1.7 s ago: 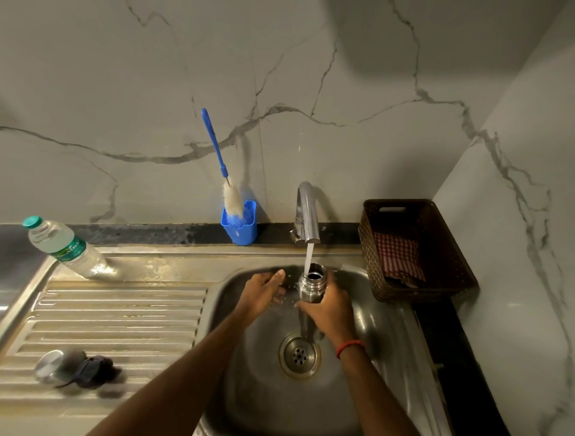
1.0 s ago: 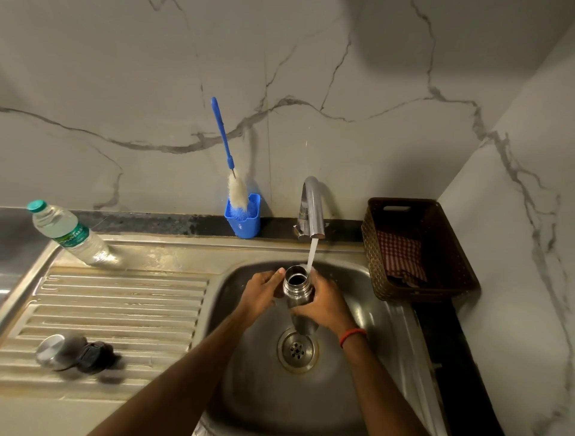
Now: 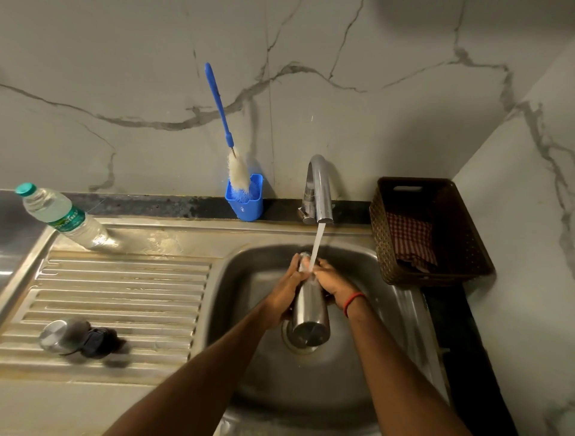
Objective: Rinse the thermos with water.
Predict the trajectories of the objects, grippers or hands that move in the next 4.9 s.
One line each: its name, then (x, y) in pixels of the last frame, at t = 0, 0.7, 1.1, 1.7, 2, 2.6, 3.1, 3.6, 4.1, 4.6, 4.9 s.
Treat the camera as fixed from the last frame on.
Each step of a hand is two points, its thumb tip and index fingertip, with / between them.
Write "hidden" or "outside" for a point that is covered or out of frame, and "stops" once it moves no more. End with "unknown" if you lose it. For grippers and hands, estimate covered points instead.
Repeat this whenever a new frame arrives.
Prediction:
stainless steel thermos: (310, 307) (315, 266) (314, 264) (314, 283) (313, 307) (318, 303) (317, 279) (320, 273) (322, 265) (323, 271) (319, 283)
left hand: (310, 269)/(302, 256) (308, 253)/(327, 281) (305, 252)/(323, 283) (304, 269)/(309, 282) (312, 296)/(296, 275) (297, 267)/(303, 260) (298, 222)/(286, 210) (295, 213)/(301, 207) (298, 204)/(308, 205) (286, 242)/(302, 247) (287, 267)/(302, 273)
right hand: (302, 259)/(302, 262) (320, 259)/(311, 274) (318, 259)/(311, 277) (317, 271)/(308, 277) (311, 286)/(310, 280) (303, 305)/(312, 269) (301, 288)/(318, 250) (305, 284)/(319, 245) (308, 276)/(324, 240) (307, 292)/(322, 248) (313, 283)/(331, 252)

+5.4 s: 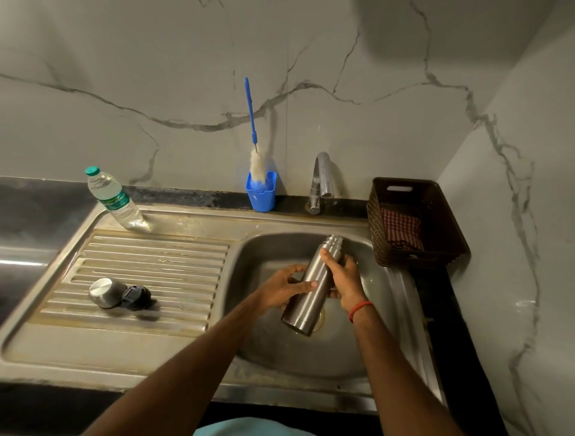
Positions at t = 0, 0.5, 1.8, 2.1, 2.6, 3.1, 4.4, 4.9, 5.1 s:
stainless steel thermos: (314, 286) (311, 279) (307, 250) (279, 248) (186, 271) (79, 304) outside outside outside
left hand: (317, 284)/(309, 268) (316, 257)/(306, 256) (286, 235)/(294, 261) (252, 230)/(271, 243) (149, 250)/(195, 275) (42, 286)/(93, 320) outside outside outside
right hand: (321, 252)/(331, 254) (316, 250)/(318, 249) (324, 235)/(311, 254) (304, 226)/(283, 251) (206, 234)/(196, 261) (106, 263)/(104, 294) outside/(23, 310) outside/(16, 302) outside/(17, 305)

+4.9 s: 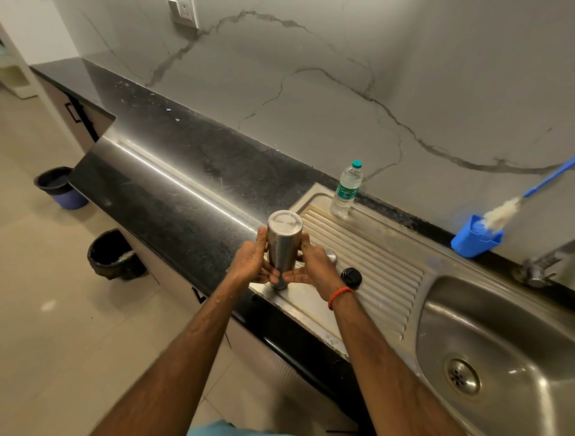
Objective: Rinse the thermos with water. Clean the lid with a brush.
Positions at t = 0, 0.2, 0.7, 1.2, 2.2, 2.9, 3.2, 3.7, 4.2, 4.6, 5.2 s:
black thermos lid: (351, 278) (351, 278) (351, 278) (344, 279) (401, 280) (455, 296) (476, 292) (497, 302) (488, 289) (478, 271) (464, 269)
left hand: (262, 227)/(275, 249) (263, 229)/(273, 248) (254, 248)/(256, 261) (283, 284)/(283, 290) (394, 260)/(411, 285) (448, 275)/(461, 299) (474, 271)/(475, 291) (501, 283)/(507, 306) (501, 273)/(494, 294) (490, 255)/(482, 274) (476, 252)/(465, 269)
right hand: (302, 233)/(293, 240) (301, 239)/(293, 243) (318, 252)/(320, 252) (343, 290)/(343, 270) (399, 283)/(413, 274) (478, 285)/(478, 300) (502, 292)/(497, 295) (518, 305)/(516, 297) (537, 275)/(535, 275) (538, 205)/(550, 202) (539, 174)/(533, 180)

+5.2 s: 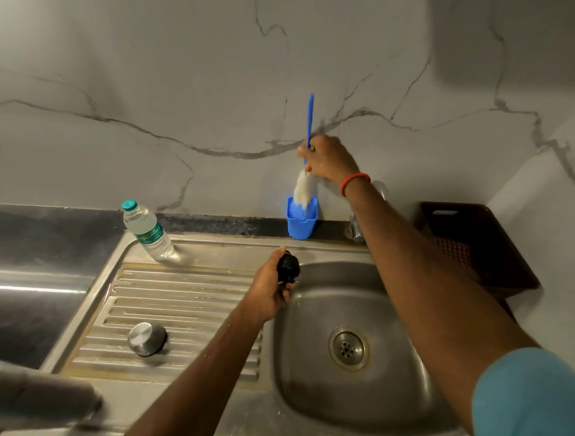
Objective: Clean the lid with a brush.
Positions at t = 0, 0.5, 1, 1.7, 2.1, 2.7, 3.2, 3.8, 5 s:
black thermos lid: (287, 268) (280, 273) (284, 299) (282, 310) (279, 304) (285, 292) (304, 293) (286, 280) (303, 274)
blue and white bottle brush: (305, 173) (326, 142) (351, 244) (341, 306) (332, 301) (369, 318) (352, 299) (347, 300) (383, 275)
left hand: (286, 250)/(292, 265) (274, 253)/(291, 273) (280, 290)/(297, 295) (273, 285)/(292, 296) (270, 281)/(290, 290) (285, 270)/(307, 282) (296, 271)/(315, 283) (283, 255)/(300, 270) (300, 258)/(316, 269)
right hand: (301, 147)/(303, 154) (346, 88)/(327, 115) (371, 296)/(369, 270) (367, 339)/(364, 334) (359, 333)/(361, 338) (390, 342)/(390, 351) (374, 328)/(365, 325) (368, 326)/(361, 331) (401, 309)/(399, 301)

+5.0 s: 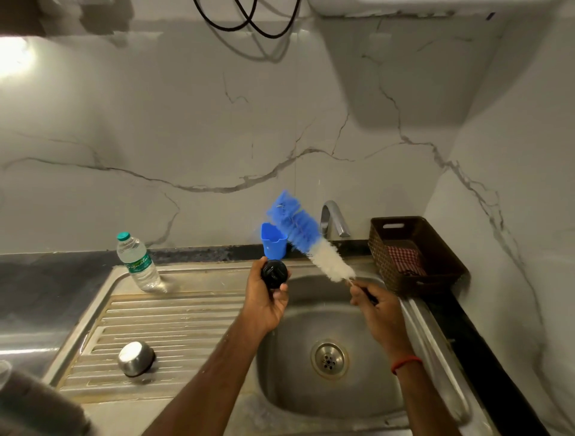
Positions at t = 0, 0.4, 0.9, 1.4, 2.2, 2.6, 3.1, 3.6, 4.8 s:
black thermos lid: (274, 273) (269, 275) (279, 276) (287, 273) (277, 275) (285, 277) (282, 291) (285, 285) (276, 285)
blue and white bottle brush: (339, 269) (331, 299) (317, 283) (315, 274) (332, 295) (330, 293) (317, 294) (321, 290) (310, 287)
left hand: (270, 260)/(285, 268) (266, 265)/(280, 267) (272, 268)/(289, 272) (278, 263)/(293, 270) (268, 260)/(283, 266) (278, 256)/(286, 263) (252, 260)/(294, 271) (256, 254)/(294, 270) (263, 268)/(279, 280)
right hand: (352, 290)/(349, 282) (340, 314)/(335, 321) (327, 300)/(316, 297) (327, 295)/(316, 290) (343, 313)/(334, 305) (343, 315)/(334, 308) (327, 313)/(320, 310) (334, 311)/(329, 306) (329, 308)/(322, 298)

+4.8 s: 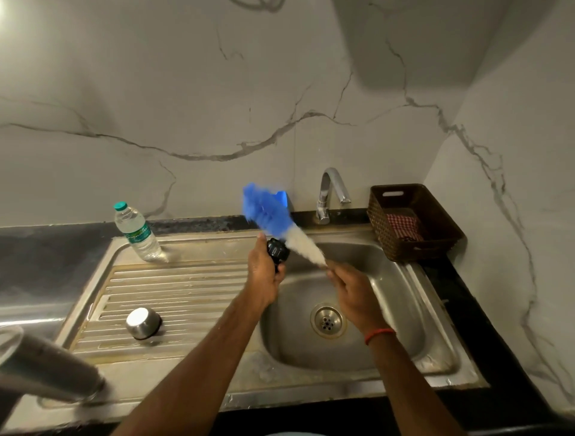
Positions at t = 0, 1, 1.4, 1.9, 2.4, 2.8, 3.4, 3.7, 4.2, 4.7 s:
black thermos lid: (278, 251) (272, 241) (277, 245) (285, 249) (282, 253) (285, 247) (269, 244) (275, 249) (274, 250) (282, 239)
blue and white bottle brush: (312, 253) (322, 267) (327, 262) (317, 247) (320, 253) (313, 241) (330, 260) (323, 234) (302, 248) (307, 235)
left hand: (264, 235)/(280, 246) (266, 228)/(285, 235) (274, 228)/(287, 237) (281, 237)/(287, 241) (279, 234)/(287, 245) (279, 229)/(283, 241) (259, 224)/(273, 233) (271, 230)/(288, 241) (266, 232)/(282, 236) (272, 224)/(288, 229)
right hand: (330, 271)/(323, 263) (335, 284)/(324, 277) (340, 279)/(329, 284) (329, 261)/(331, 273) (335, 265)/(333, 270) (326, 259)/(322, 255) (340, 279)/(340, 284) (333, 257)/(330, 256) (315, 268)/(307, 269) (318, 258)/(310, 262)

